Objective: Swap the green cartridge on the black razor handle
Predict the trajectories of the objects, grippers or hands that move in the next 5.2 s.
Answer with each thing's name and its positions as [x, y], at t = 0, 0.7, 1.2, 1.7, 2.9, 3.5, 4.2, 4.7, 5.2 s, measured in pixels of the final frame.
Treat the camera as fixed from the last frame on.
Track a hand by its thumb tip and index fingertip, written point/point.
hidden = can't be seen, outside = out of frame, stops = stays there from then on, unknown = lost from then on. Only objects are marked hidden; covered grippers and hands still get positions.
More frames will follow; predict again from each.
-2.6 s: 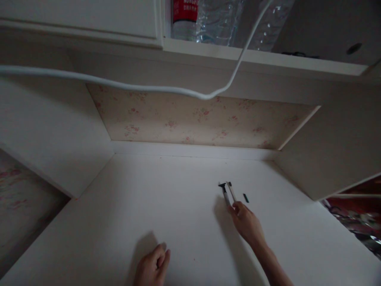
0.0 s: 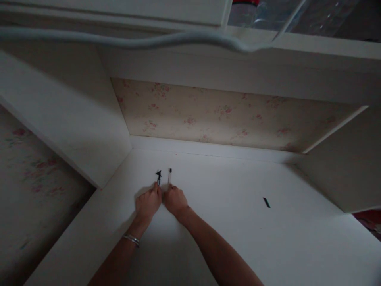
small green razor cartridge: [267, 203] [267, 201] [267, 200] [199, 192] [176, 182] stops
left hand: [159, 189]/[155, 183] [158, 189]/[154, 183] [155, 220]/[151, 212] [159, 247]/[161, 236] [204, 228]/[194, 241] [206, 228]/[198, 240] stops
right hand: [167, 193]/[166, 194] [259, 201]/[252, 191] [269, 204]/[261, 194] [201, 195]/[202, 192] [210, 221]/[217, 239] [208, 226]/[210, 244] stops

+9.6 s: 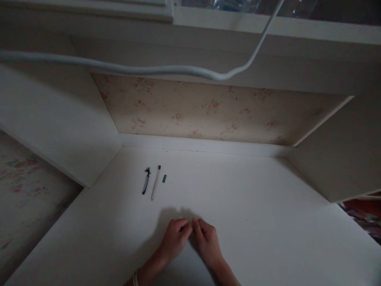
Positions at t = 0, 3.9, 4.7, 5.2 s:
black and silver razor: [146, 181] [146, 181] [146, 178] [164, 202]
right hand: [194, 221]/[196, 236] [191, 225]/[196, 241] [191, 226]/[194, 240] [187, 218]/[187, 232]

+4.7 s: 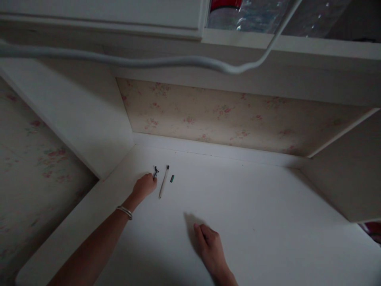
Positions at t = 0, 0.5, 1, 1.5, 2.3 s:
black and silver razor: [154, 176] [171, 200] [195, 229] [201, 242] [204, 247]
left hand: [156, 178]/[153, 181] [171, 202]/[172, 210] [191, 230]/[194, 235] [189, 216]/[199, 214] [193, 222]/[201, 219]
right hand: [196, 227]/[198, 241] [193, 218]/[192, 232] [200, 216]/[189, 218] [203, 227]/[193, 248] [204, 230]/[197, 250]

